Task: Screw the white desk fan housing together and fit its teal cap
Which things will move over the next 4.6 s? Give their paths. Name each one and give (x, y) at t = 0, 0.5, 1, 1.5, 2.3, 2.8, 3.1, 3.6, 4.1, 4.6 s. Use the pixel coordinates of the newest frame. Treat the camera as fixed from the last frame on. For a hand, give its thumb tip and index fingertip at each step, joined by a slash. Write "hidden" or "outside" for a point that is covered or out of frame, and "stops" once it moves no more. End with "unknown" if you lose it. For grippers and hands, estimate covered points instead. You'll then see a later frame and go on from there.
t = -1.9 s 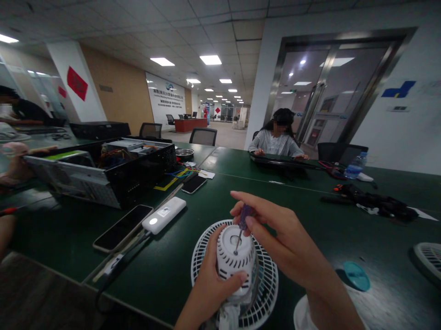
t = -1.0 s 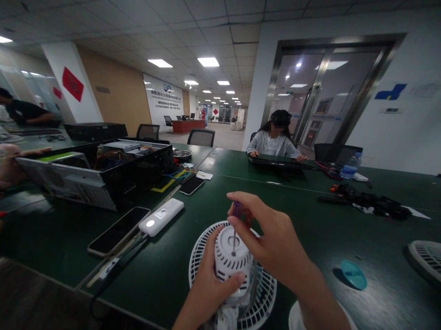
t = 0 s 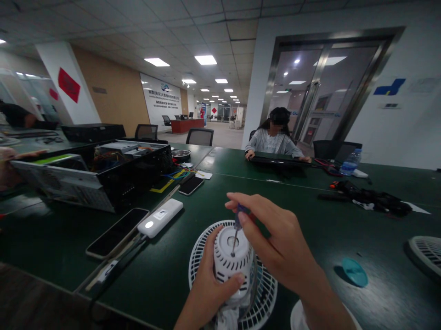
purple-handled screwdriver: (238, 222) (238, 224) (238, 223) (232, 223) hidden hidden hidden (260, 196) (259, 221) (255, 222)
teal round cap: (355, 272) (355, 272) (355, 272) (355, 272) (355, 272) (355, 272) (355, 272) (355, 272) (355, 272) (354, 283)
right hand: (237, 214)/(224, 200) (231, 217)/(225, 204) (237, 216)/(226, 194) (238, 220)/(221, 198) (236, 205)/(240, 208) (243, 203)/(242, 205) (244, 201)/(243, 204) (259, 185)/(263, 185) (266, 222)/(267, 217) (346, 270)/(333, 263)

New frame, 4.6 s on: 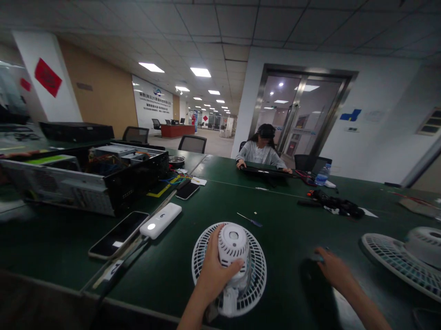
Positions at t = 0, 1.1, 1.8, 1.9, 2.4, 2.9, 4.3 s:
teal round cap: (318, 258) (233, 236) stops
right hand: (316, 259)/(308, 254) (231, 238)/(226, 238) (233, 234)/(227, 234) (229, 231)/(228, 230) unknown

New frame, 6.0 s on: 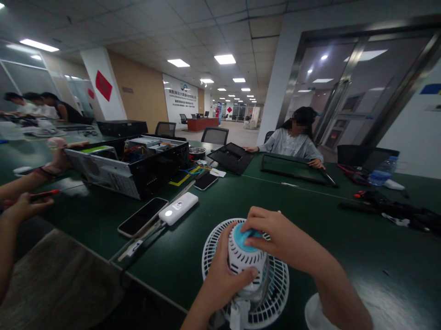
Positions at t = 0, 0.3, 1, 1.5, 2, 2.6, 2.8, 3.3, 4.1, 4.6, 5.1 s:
right hand: (245, 239)/(241, 237) (242, 218)/(241, 212) (255, 239)/(239, 238) (244, 222)/(241, 218) (253, 238)/(239, 236) (249, 221)/(244, 220) (254, 230)/(238, 229) (242, 225)/(240, 224) (246, 220)/(243, 220) (245, 243)/(241, 237) (255, 233)/(240, 232)

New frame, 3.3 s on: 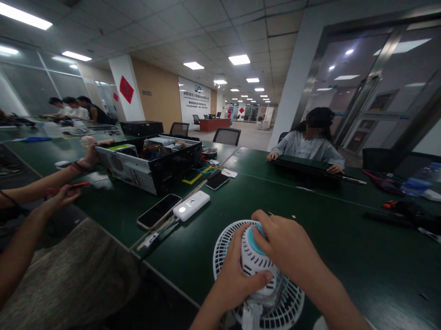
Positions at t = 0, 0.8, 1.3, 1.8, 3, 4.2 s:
right hand: (256, 227)/(253, 226) (260, 222)/(257, 222) (259, 246)/(255, 239) (271, 236)/(254, 234) (259, 235)/(255, 231) (258, 230)/(256, 226)

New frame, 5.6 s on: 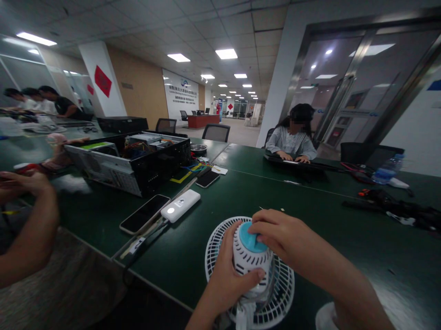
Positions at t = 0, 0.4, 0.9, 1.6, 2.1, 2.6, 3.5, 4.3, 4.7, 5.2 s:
white desk fan: hidden (250, 267) (251, 268) (251, 268) (251, 269) (251, 267) (392, 269) (433, 260) (426, 251) (324, 226)
teal round cap: (253, 237) (248, 236) (254, 238) (252, 238) (256, 240) (262, 236) outside outside outside (389, 292)
right hand: (263, 236)/(248, 237) (251, 226)/(248, 223) (264, 239)/(244, 240) (253, 233)/(245, 230) (262, 242)/(248, 240) (262, 242)/(257, 237) outside (431, 309)/(432, 301) (429, 312)/(430, 303) (382, 289)/(383, 279)

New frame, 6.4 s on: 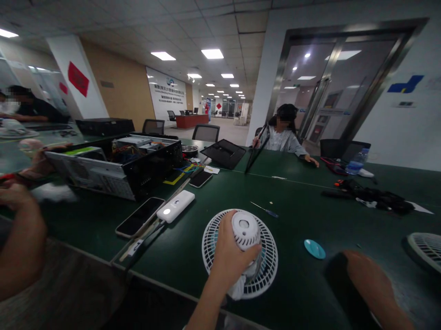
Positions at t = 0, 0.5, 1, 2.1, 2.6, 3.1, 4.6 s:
purple-handled screwdriver: (266, 210) (266, 210) (266, 210) (266, 210) (265, 207) (290, 223) (255, 202)
right hand: (346, 259)/(337, 262) (363, 274)/(347, 273) (318, 227)/(312, 228) (261, 213)/(252, 216) (265, 209)/(267, 204) (290, 231)/(293, 229) (248, 192)/(254, 204)

